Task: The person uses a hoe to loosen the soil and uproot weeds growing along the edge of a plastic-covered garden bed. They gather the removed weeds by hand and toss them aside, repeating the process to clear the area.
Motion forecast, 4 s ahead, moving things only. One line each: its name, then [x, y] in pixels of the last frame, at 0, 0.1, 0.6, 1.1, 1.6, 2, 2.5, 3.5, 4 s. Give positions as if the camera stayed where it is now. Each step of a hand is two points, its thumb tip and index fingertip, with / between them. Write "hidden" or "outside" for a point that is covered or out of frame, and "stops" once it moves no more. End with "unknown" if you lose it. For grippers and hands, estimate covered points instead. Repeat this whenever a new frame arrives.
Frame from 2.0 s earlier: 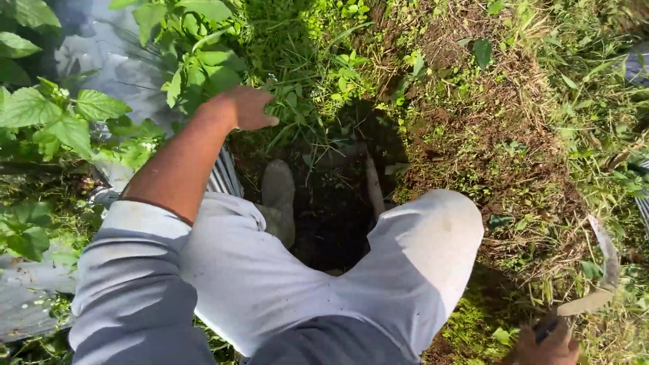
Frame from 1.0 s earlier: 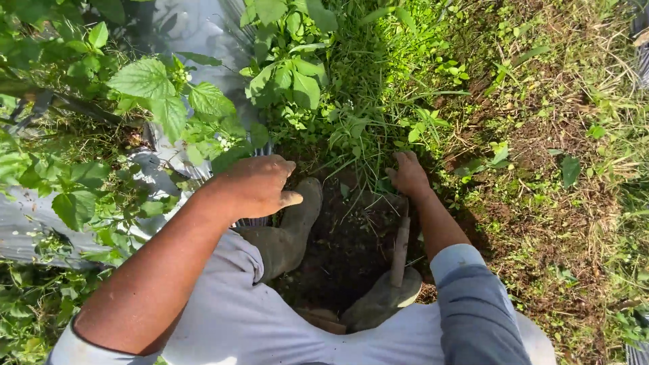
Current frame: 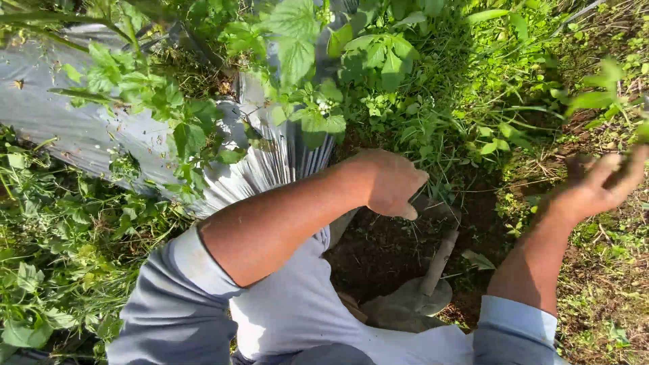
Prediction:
wooden-handled hand hoe: [448, 238] [448, 238] [447, 242] [435, 208] [390, 182] [378, 123] [345, 90] [398, 103] [389, 101]
large bunch of leafy weeds: [167, 101] [167, 101] [167, 101] [167, 101] [167, 101] [167, 101] [159, 82] [178, 87] [157, 76]
left hand: [413, 217]/[405, 190] [422, 227]/[418, 201] [430, 227]/[423, 187] [329, 148]/[323, 119] [228, 135]/[219, 105] [222, 110]/[219, 103] [217, 108]/[219, 115] [232, 62]/[242, 70] [237, 52]/[251, 47]
right hand: [594, 163]/[603, 167] [636, 187]/[643, 187] [430, 262]/[448, 256] [404, 205]/[421, 220] [373, 212]/[391, 202] [368, 164]/[379, 150] [336, 132]/[348, 122] [375, 149]/[393, 144] [369, 150]/[386, 142]

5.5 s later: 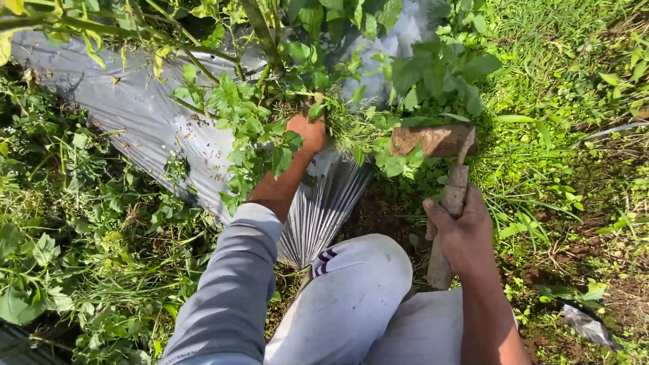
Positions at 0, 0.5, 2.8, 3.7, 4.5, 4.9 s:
wooden-handled hand hoe: [458, 174] [455, 176] [435, 165] [433, 166] [429, 164] [432, 161]
large bunch of leafy weeds: [253, 117] [253, 120] [250, 124] [279, 102] [279, 233] [110, 303]
left hand: [315, 119]/[308, 124] [324, 142]/[321, 141] [275, 189]/[277, 155] [262, 133]/[249, 107] [240, 237]/[254, 216] [112, 346]/[103, 343]
right hand: [432, 201]/[444, 199] [429, 201]/[443, 200] [414, 192]/[427, 193] [408, 196]/[427, 199] [408, 196]/[422, 195] [408, 188]/[425, 189]

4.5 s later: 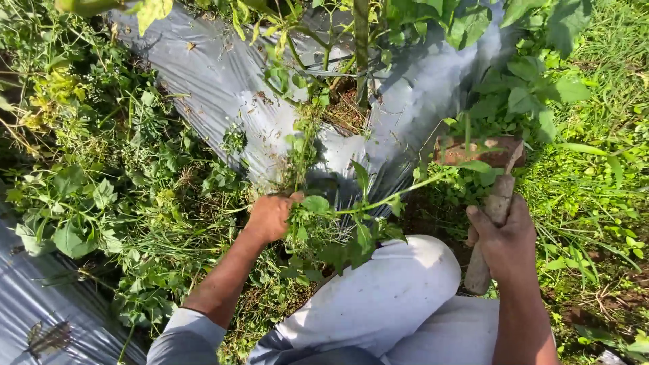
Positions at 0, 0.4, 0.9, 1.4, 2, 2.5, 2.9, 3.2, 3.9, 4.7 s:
wooden-handled hand hoe: [503, 184] [507, 181] [515, 195] [404, 130] [352, 147] [343, 157] [376, 146] [332, 171] [440, 177] [446, 186]
large bunch of leafy weeds: [330, 223] [157, 255] [16, 311] stops
small-leaved weed clump: [302, 142] [302, 142] [302, 142] [306, 134] [303, 148] [306, 159] [304, 154] [292, 194] hidden hidden
thin leafy weed sprig: [279, 76] [279, 76] [279, 76] [279, 76] [279, 76] [279, 76] [279, 76] [279, 76] [279, 76] [316, 85]
left hand: [282, 217]/[297, 199] [151, 294]/[143, 289] [238, 203]/[209, 188] [303, 160]/[299, 163] [308, 164]/[306, 158] [301, 172]/[300, 167] [295, 186]/[294, 172] [281, 211]/[273, 217] [293, 171]/[275, 145] [326, 111]/[318, 107]
right hand: [472, 212]/[488, 213] [473, 204]/[493, 208] [478, 216]/[496, 219] [387, 161]/[397, 165] [331, 162]/[341, 160] [327, 170]/[336, 167] [340, 160]/[353, 161] [318, 193]/[325, 188] [403, 187]/[416, 197] [425, 196]/[433, 195]

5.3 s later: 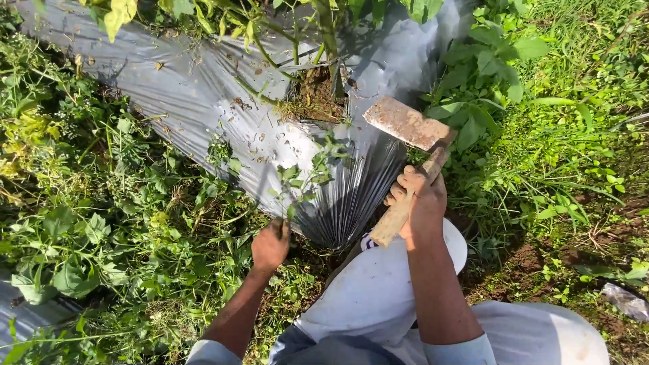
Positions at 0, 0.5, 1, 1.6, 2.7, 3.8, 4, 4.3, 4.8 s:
wooden-handled hand hoe: [436, 158] [443, 165] [526, 250] outside outside outside stops
crumpled gray plastic scrap: [627, 302] [627, 302] [627, 302] [627, 302] [627, 302] [627, 302] [627, 302] [631, 305] outside
left hand: [286, 226]/[285, 231] [311, 171]/[302, 144] [329, 124]/[327, 127] [504, 244]/[529, 231] [608, 282]/[604, 274] [556, 295]/[558, 278] [553, 297]/[561, 282] [592, 289]/[601, 283] outside
right hand: [417, 177]/[425, 167] [412, 177]/[426, 188] [482, 242]/[484, 261] outside outside outside outside outside outside

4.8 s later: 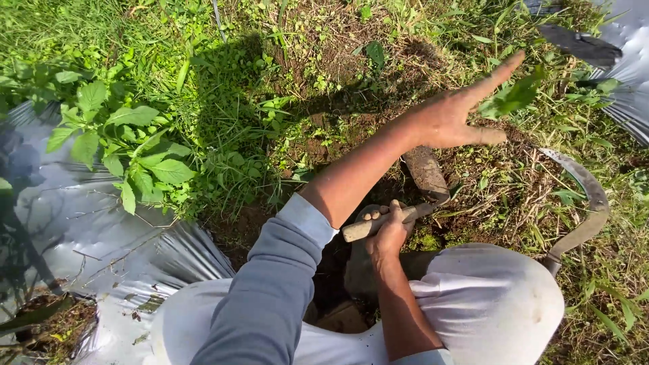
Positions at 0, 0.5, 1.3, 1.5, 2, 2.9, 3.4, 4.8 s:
wooden-handled hand hoe: [424, 206] [392, 196] [356, 153] [353, 151] [336, 144] [311, 111] [295, 119] [331, 169]
tuft of long grass: hidden hidden hidden [262, 127] [254, 143] [278, 133] [268, 138] hidden
left hand: [496, 137]/[501, 58] [278, 220]/[276, 202] [321, 144]/[319, 137] [311, 148]/[308, 158] [270, 168]/[266, 155] [284, 134]/[284, 140] [269, 144]/[270, 155] [259, 184]/[260, 190]
right hand: [391, 202]/[396, 206] [364, 209]/[375, 207] [334, 168]/[343, 161] [330, 167]/[343, 165] [320, 166]/[331, 156] [297, 133]/[304, 122] [289, 141]/[299, 132] [317, 186]/[334, 181]

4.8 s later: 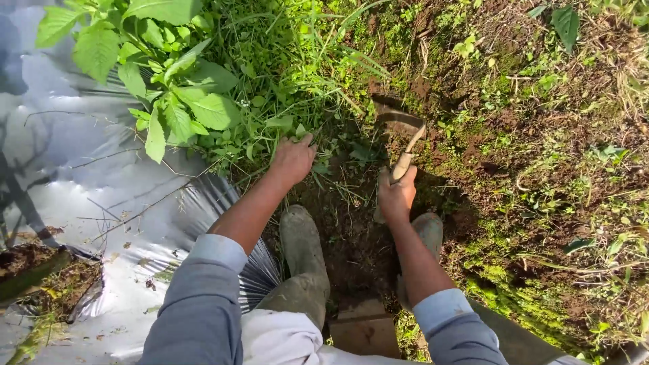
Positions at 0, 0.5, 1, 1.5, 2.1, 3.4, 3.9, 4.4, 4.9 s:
wooden-handled hand hoe: [408, 152] [411, 168] [410, 200] [388, 162] [388, 134] [386, 122] [398, 163] [380, 149] [370, 151]
left hand: [313, 146]/[308, 150] [318, 160]/[311, 164] [328, 177]/[332, 166] [306, 149]/[306, 139] [307, 150]/[308, 138] [339, 135]/[360, 113] [329, 146]/[328, 142] [303, 156]/[298, 156] [299, 158]/[293, 164]
right hand: [384, 169]/[404, 166] [382, 182]/[396, 178] [380, 208]/[393, 209] [362, 168]/[385, 168] [356, 141]/[380, 141] [356, 143]/[372, 139] [366, 168]/[383, 168] [353, 156]/[367, 158] [346, 159]/[352, 163]

